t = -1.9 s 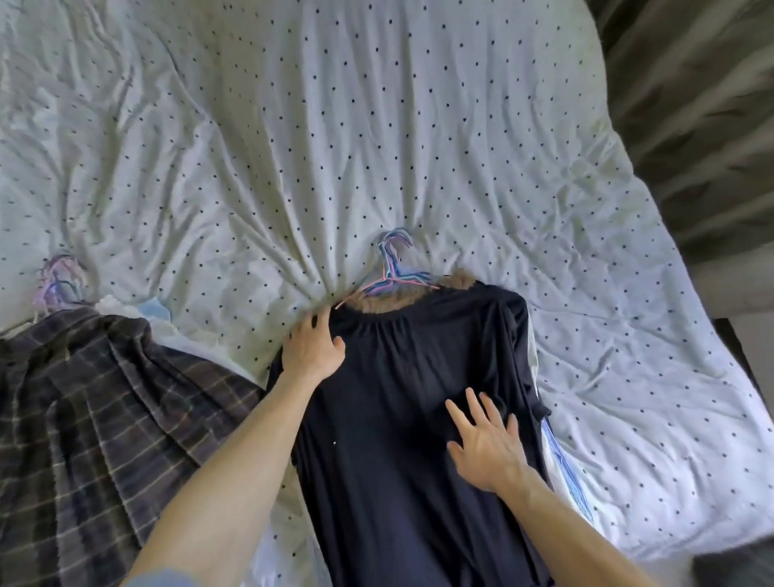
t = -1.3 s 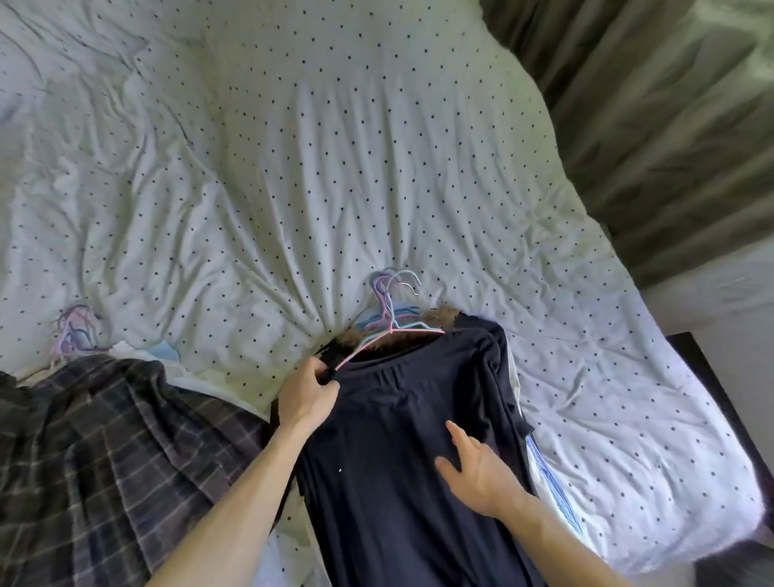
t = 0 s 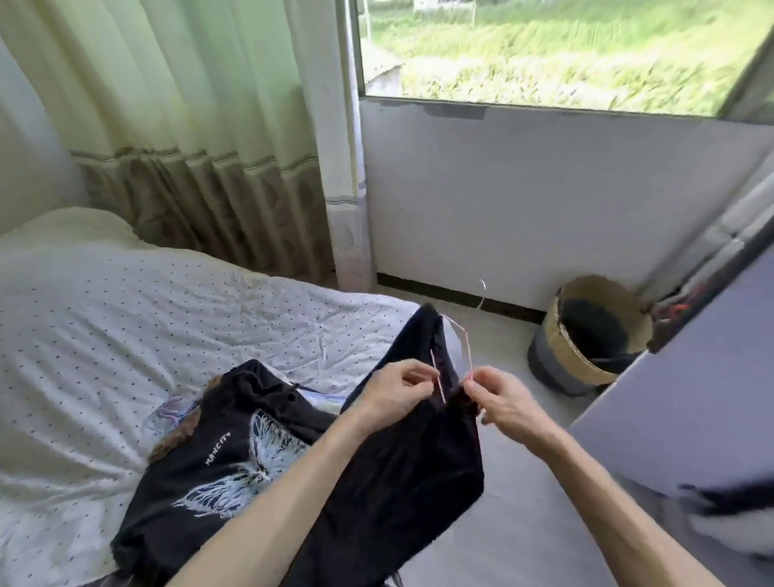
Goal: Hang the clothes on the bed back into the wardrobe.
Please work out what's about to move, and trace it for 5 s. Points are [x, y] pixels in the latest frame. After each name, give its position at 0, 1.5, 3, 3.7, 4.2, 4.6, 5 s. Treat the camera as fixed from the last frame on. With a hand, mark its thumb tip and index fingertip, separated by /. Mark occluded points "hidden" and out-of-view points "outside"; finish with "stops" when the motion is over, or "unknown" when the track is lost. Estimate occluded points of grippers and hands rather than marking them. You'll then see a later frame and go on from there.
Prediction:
plain black top on a pink hanger: [393, 472] outside outside outside stops
left hand: [434, 390]/[442, 379] outside outside [765, 266]/outside [429, 242]/[429, 212] [234, 299]/[217, 273] [164, 414]/[135, 395]
right hand: [465, 382]/[463, 394] outside outside outside [569, 242]/[563, 224] [368, 235]/[358, 225] [300, 281]/[282, 271]

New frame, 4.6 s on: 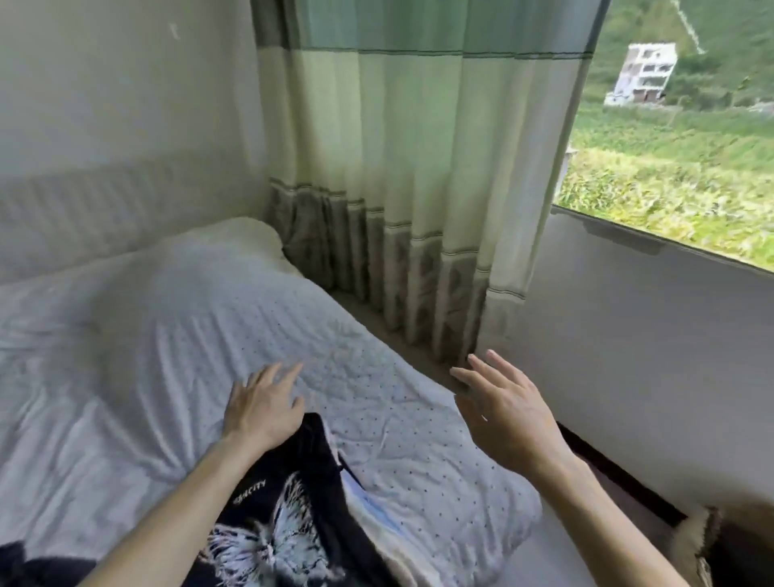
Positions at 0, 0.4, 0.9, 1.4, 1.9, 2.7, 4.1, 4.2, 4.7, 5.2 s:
black butterfly-print T-shirt on a hanger: [281, 533] [281, 533] [281, 533] [257, 542] [249, 524] [262, 523] hidden hidden hidden hidden
left hand: [301, 390]/[299, 354] [190, 484]/[180, 448] outside/[180, 575] [172, 501]/[164, 491] [174, 485]/[166, 492] [282, 425]/[289, 406] unknown
right hand: [457, 390]/[452, 367] [366, 406]/[355, 382] [308, 517]/[305, 505] [283, 531]/[281, 506] [267, 516]/[282, 509] [317, 487]/[319, 485] unknown

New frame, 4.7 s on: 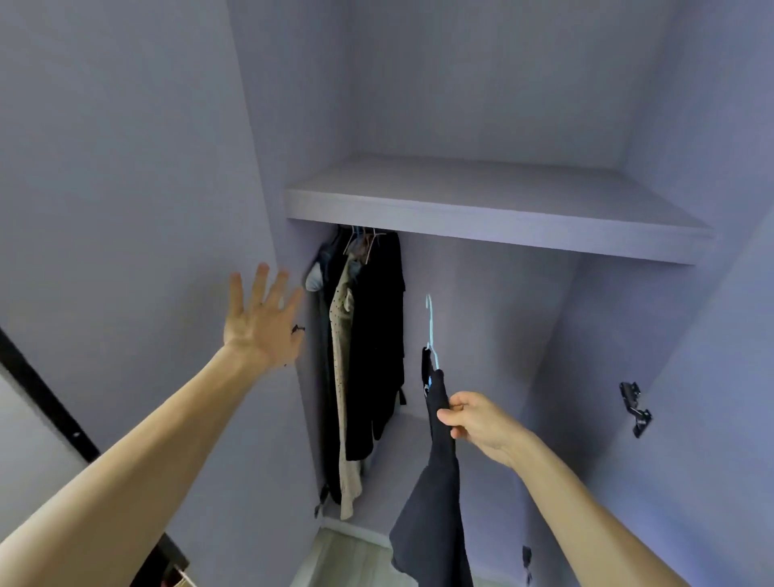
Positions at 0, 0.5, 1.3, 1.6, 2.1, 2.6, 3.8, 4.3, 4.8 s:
black butterfly-print T-shirt on a hanger: [438, 496] [387, 331] [374, 323] [381, 322] stops
left hand: [305, 322]/[300, 279] [232, 287]/[230, 248] [228, 288]/[232, 250] [229, 291]/[232, 250] [204, 556]/[185, 527] unknown
right hand: [440, 416]/[440, 417] [398, 291]/[400, 289] [352, 297]/[360, 296] [356, 309]/[366, 292] [302, 420]/[289, 402] outside unknown

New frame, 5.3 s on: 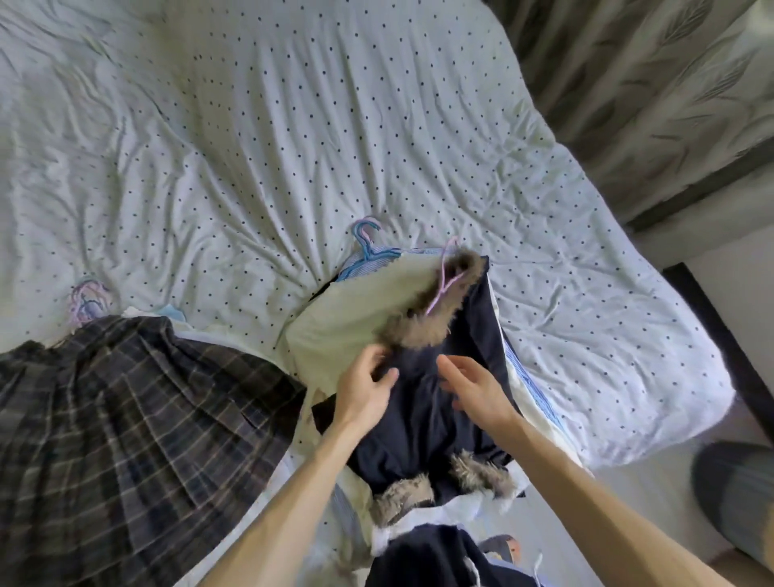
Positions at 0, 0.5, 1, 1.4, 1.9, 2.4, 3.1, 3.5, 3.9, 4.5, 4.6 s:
black fur-trimmed top on a hanger: [426, 399] [517, 462] outside outside outside outside outside hidden outside outside outside
left hand: [393, 372]/[389, 356] [532, 371]/[536, 311] outside unknown
right hand: [436, 356]/[439, 365] [616, 470]/[611, 454] outside unknown

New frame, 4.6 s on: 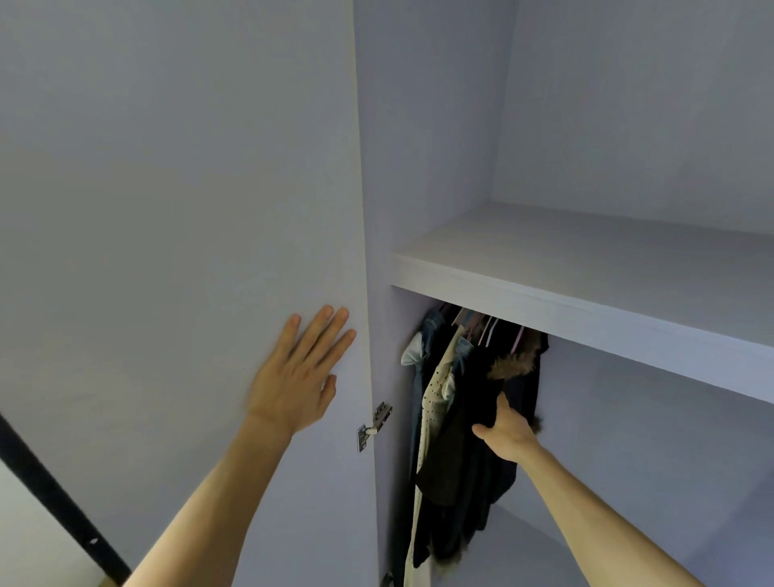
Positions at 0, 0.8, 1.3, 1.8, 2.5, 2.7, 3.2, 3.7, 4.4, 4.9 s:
left hand: [332, 370]/[346, 322] outside unknown
right hand: [474, 425]/[502, 392] outside outside unknown

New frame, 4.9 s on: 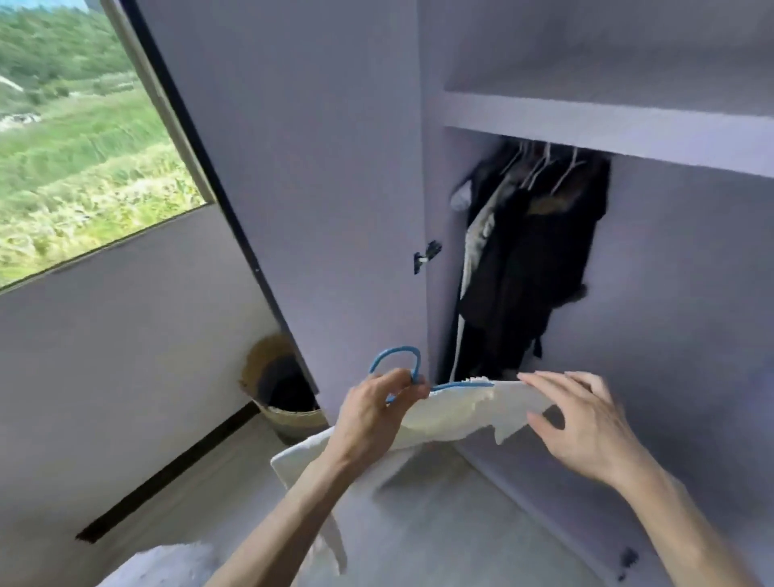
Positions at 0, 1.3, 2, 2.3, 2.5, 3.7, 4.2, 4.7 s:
cream long-sleeve top on a blue hanger: [441, 418] [524, 404] [590, 274] [567, 267] [559, 276] [550, 238] hidden hidden
left hand: [422, 386]/[423, 385] [446, 250]/[461, 214] [410, 197]/[412, 155] [407, 198]/[412, 154] [405, 201]/[412, 154] [374, 280]/[370, 247] outside outside
right hand: [531, 410]/[520, 375] [537, 412]/[536, 416] [579, 258]/[580, 262] [564, 248]/[565, 252] [570, 235]/[568, 241] [471, 259]/[462, 249] [249, 485]/[230, 483] outside

